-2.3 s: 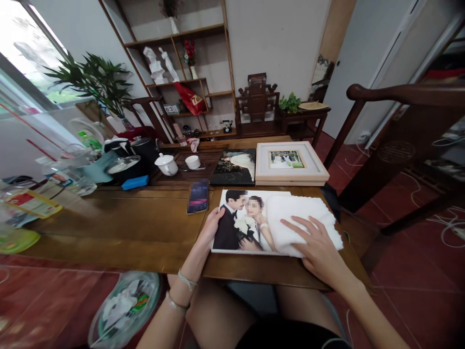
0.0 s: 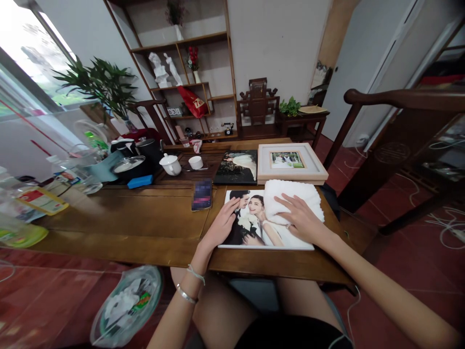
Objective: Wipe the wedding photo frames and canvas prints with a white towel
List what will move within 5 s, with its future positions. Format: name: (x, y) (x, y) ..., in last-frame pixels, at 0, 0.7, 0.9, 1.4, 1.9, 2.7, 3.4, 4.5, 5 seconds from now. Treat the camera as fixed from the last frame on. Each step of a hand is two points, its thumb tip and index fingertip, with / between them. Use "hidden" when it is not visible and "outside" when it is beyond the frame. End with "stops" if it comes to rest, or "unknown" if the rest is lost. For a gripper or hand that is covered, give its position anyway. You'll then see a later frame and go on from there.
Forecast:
white towel: (294, 202) (287, 202) (283, 212) (290, 216) (293, 216) (295, 238) stops
white wedding couple canvas print: (264, 219) (264, 219) (264, 219) (263, 218) (259, 229) (194, 236) (203, 225) (231, 162) (236, 165)
black wedding photo print: (237, 167) (237, 167) (237, 167) (237, 167) (237, 167) (235, 166) (232, 160) hidden (315, 173)
left hand: (237, 213)/(244, 202) (238, 214)/(244, 203) (239, 215)/(244, 204) (236, 213)/(229, 196) (233, 219)/(230, 208) (170, 242)/(160, 233) (182, 228)/(173, 222) (235, 163)/(219, 166) (242, 169)/(229, 173)
right hand: (292, 222)/(276, 217) (290, 223)/(272, 218) (284, 235)/(266, 231) (296, 242)/(275, 237) (307, 240)/(289, 243) (234, 188)/(229, 169) (227, 173)/(226, 166) unknown

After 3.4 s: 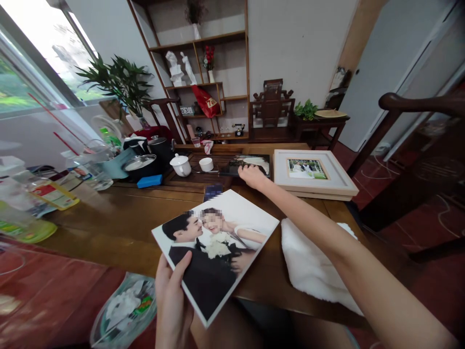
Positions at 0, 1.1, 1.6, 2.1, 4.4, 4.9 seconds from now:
white towel: (318, 264) (318, 264) (318, 264) (318, 264) (342, 234) (345, 263)
white wedding couple canvas print: (217, 244) (245, 168) (250, 171) (250, 174) stops
black wedding photo print: (247, 166) hidden (362, 195) (345, 199) (229, 267) (288, 288)
left hand: (193, 247)/(183, 237) (250, 169)/(232, 170) (257, 176)/(242, 179) (255, 182)/(250, 185) (172, 273)/(169, 274) (230, 253)/(226, 250)

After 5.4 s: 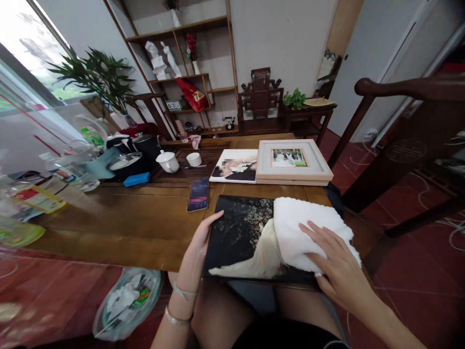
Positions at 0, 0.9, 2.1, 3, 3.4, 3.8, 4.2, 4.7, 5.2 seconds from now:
white towel: (311, 233) (306, 222) (305, 223) (305, 223) (306, 224) (305, 223) (298, 206) (284, 253) (283, 240)
black wedding photo print: (267, 238) (271, 226) stops
left hand: (226, 215)/(229, 215) (234, 217)/(223, 209) (233, 222)/(236, 209) stops
right hand: (322, 267)/(304, 261) (311, 253)/(295, 245) (311, 252)/(293, 242) (311, 252)/(294, 242) (311, 252)/(294, 242) (313, 249)/(296, 241) (313, 227)/(294, 220) (298, 279)/(274, 272) (290, 268)/(267, 257)

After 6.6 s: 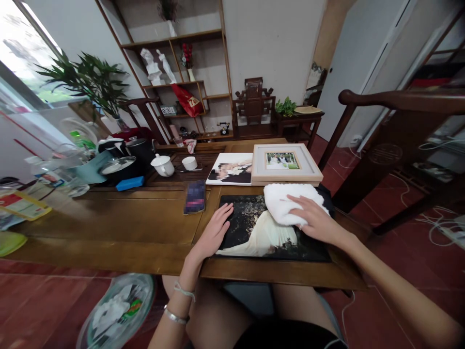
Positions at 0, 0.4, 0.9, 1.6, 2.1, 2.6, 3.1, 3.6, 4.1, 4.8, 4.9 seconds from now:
white towel: (294, 204) (302, 231) (288, 198) (287, 206) (291, 229) (289, 222) (284, 225) (272, 198) (260, 205) (257, 206) (254, 195)
right hand: (305, 226)/(285, 218) (316, 255)/(289, 246) (290, 213)/(275, 206) (289, 227)/(273, 219) (299, 256)/(280, 249) (291, 246)/(275, 237) (291, 252)/(273, 247) (258, 217)/(257, 207) (257, 226)/(245, 215) (248, 222)/(239, 214) (246, 208)/(238, 201)

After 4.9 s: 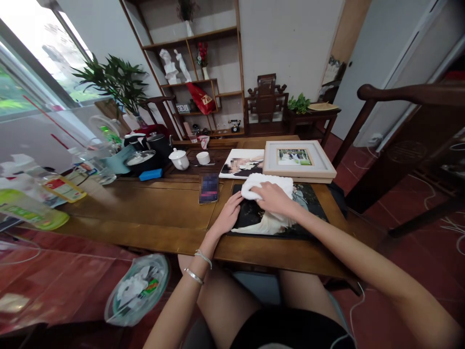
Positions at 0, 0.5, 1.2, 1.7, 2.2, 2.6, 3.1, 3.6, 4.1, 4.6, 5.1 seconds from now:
white towel: (267, 187) (266, 186) (282, 205) (274, 225) (276, 217) (292, 191) (280, 193) (291, 205) (273, 216) (282, 212) (320, 212)
right hand: (258, 199)/(250, 193) (261, 188)/(252, 185) (286, 226)/(271, 218) (280, 252)/(257, 246) (276, 245)/(258, 237) (288, 210)/(275, 200) (280, 211)/(265, 202) (293, 229)/(275, 220) (274, 245)/(256, 235) (275, 238)/(260, 226) (320, 236)/(300, 223)

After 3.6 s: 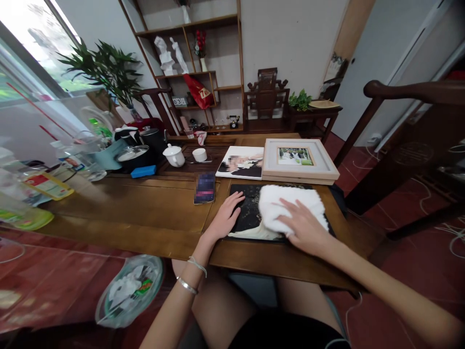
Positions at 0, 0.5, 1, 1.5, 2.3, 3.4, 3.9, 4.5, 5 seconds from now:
white towel: (292, 208) (273, 220) (283, 216) (324, 216) (315, 196) (255, 190) (302, 195) (274, 193) (272, 194)
right hand: (294, 234)/(275, 223) (274, 251)/(254, 240) (275, 243)/(259, 230) (323, 242)/(302, 228) (309, 208)/(296, 201) (243, 193)/(238, 188) (291, 194)/(282, 189) (265, 214)/(252, 201) (258, 211)/(250, 200)

